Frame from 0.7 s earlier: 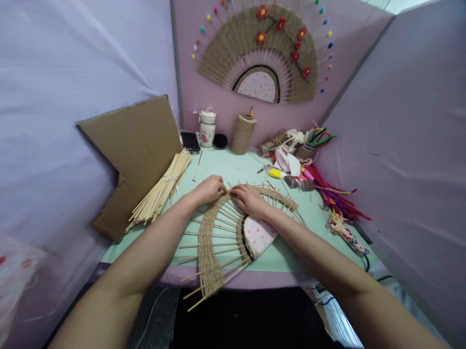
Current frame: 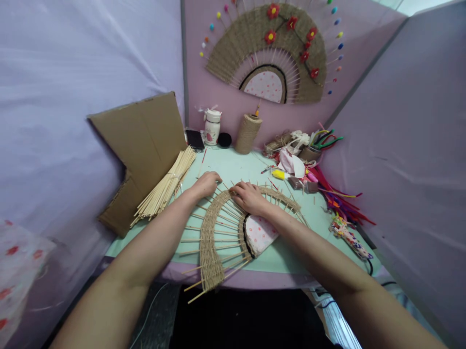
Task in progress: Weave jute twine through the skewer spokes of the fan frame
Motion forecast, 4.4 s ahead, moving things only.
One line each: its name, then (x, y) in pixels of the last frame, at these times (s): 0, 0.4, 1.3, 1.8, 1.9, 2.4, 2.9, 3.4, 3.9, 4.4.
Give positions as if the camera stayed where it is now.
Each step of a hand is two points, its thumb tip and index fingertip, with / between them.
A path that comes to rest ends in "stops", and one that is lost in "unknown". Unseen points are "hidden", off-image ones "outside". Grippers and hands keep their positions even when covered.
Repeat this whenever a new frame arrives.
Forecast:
partly woven skewer fan frame: (236, 226) (235, 226) (237, 220) (241, 217) (240, 216) (241, 208) (238, 139) (239, 130) (241, 140) (256, 141)
loose jute twine strand: (304, 220) (304, 220) (304, 220) (304, 220) (304, 220) (304, 220) (288, 214) (297, 204) (305, 217) (304, 219)
left hand: (215, 184)/(222, 183) (215, 185)/(224, 182) (214, 181)/(224, 174) (263, 319)/(279, 290) outside/(296, 312) (266, 240)/(259, 232) (235, 172)/(223, 158) (224, 151)/(218, 143) (223, 159)/(220, 150) (232, 161)/(225, 154)
right hand: (234, 196)/(229, 192) (236, 196)/(230, 189) (288, 191)/(287, 187) (269, 247)/(260, 215) (263, 249)/(256, 215) (266, 227)/(261, 211) (310, 198)/(321, 189) (322, 207)/(308, 212) (352, 198)/(341, 187) (322, 174)/(319, 171)

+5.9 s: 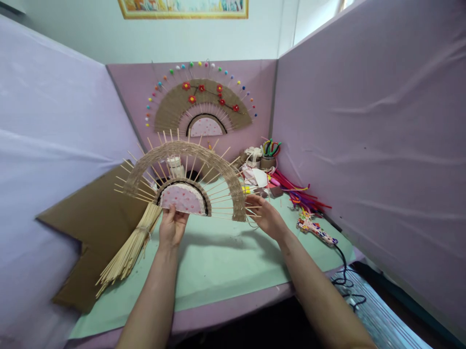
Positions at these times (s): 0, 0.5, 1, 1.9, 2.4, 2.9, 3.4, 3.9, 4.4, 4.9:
partly woven skewer fan frame: (184, 180) (187, 181) (194, 183) (196, 184) (194, 183) (196, 184) (192, 182) (192, 182) (194, 183) (203, 188)
loose jute twine strand: (255, 225) (268, 228) (275, 220) (275, 231) (275, 233) (275, 234) (273, 232) (275, 231) (272, 232) (261, 210)
left hand: (171, 201)/(168, 195) (175, 204)/(171, 195) (180, 204)/(177, 198) (183, 204)/(180, 199) (181, 204)/(178, 197) (183, 204)/(180, 197) (178, 204)/(174, 195) (179, 204)/(174, 196) (180, 203)/(176, 196) (186, 208)/(185, 198)
right hand: (261, 198)/(245, 198) (257, 201)/(256, 206) (271, 185)/(272, 184) (263, 192)/(262, 193) (267, 200)/(263, 198) (260, 210)/(255, 209) (263, 212)/(259, 210) (273, 207)/(266, 207) (264, 216)/(256, 216) (257, 231)/(248, 217)

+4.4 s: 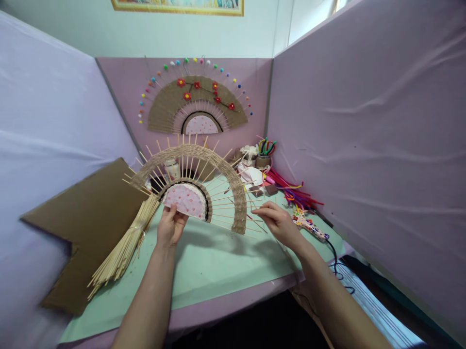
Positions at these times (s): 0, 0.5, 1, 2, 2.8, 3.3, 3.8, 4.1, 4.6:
partly woven skewer fan frame: (189, 181) (199, 186) (199, 188) (198, 189) (196, 188) (189, 188) stops
loose jute twine strand: (268, 229) (257, 208) (257, 211) (258, 209) (260, 220) (263, 225) (254, 229) stops
left hand: (176, 203)/(171, 195) (181, 207)/(181, 197) (184, 208)/(183, 200) (237, 217)/(227, 192) (233, 221)/(221, 192) (231, 217)/(217, 191) (231, 212)/(221, 192) (231, 215)/(216, 191) (230, 214)/(213, 191)
right hand: (260, 213)/(252, 213) (253, 228)/(244, 215) (247, 232)/(239, 216) (253, 229)/(253, 218) (260, 238)/(257, 226) (270, 231)/(266, 231) (253, 238)/(248, 236) (254, 239)/(251, 239) (255, 242)/(250, 241)

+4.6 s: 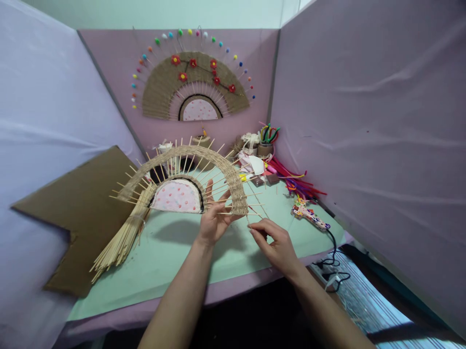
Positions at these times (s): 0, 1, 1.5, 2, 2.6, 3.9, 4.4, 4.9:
partly woven skewer fan frame: (182, 178) (188, 180) (192, 176) (192, 175) (192, 176) (189, 173) stops
loose jute twine strand: (250, 221) (248, 227) (253, 229) (252, 231) (253, 229) (268, 228) (273, 226) (274, 226)
left hand: (228, 204)/(210, 180) (227, 205)/(212, 181) (233, 209)/(219, 181) stops
right hand: (252, 231)/(248, 230) (249, 234)/(245, 234) (257, 212)/(253, 212) (254, 214)/(256, 211) (253, 216)/(255, 213) (270, 211)/(269, 214) (280, 206)/(278, 211) (283, 207)/(282, 212)

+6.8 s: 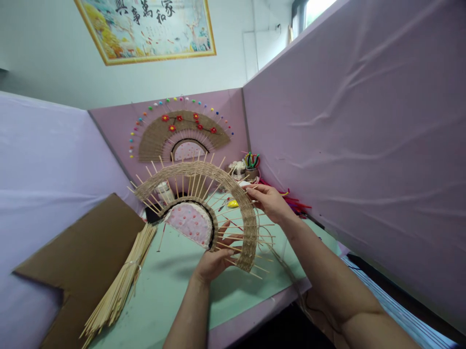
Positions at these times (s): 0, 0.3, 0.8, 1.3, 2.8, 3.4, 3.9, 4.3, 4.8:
partly woven skewer fan frame: (197, 203) (209, 206) (201, 213) (194, 217) (176, 220) stops
loose jute twine strand: (271, 244) (268, 247) (265, 251) (263, 254) (252, 252) (254, 250) (254, 250) (254, 249) (253, 246)
left hand: (235, 252)/(228, 218) (191, 225)/(203, 212) (193, 234)/(191, 222) (190, 243)/(185, 227) (181, 245)/(177, 229) stops
right hand: (246, 189)/(243, 189) (248, 195)/(245, 194) (248, 198)/(247, 194) (231, 201)/(235, 192) (222, 207)/(224, 200) (224, 203)/(228, 203) (227, 200)/(231, 200) (226, 203)/(230, 203) (226, 209)/(229, 210)

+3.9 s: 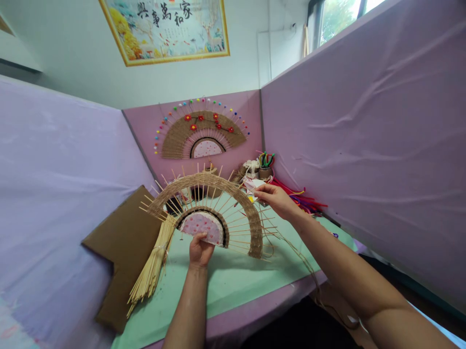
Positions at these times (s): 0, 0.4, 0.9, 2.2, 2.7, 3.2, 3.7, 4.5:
left hand: (206, 233)/(201, 218) (206, 234)/(201, 218) (205, 233)/(201, 220) (206, 232)/(201, 220) (206, 231)/(201, 219) (205, 230)/(200, 219) (198, 231)/(190, 218) (199, 230)/(194, 218)
right hand: (252, 193)/(255, 194) (253, 195)/(255, 196) (252, 200)/(254, 202) (262, 209)/(257, 209) (270, 207)/(268, 204) (268, 214)/(270, 214) (268, 216)/(266, 216) (267, 216)/(263, 217)

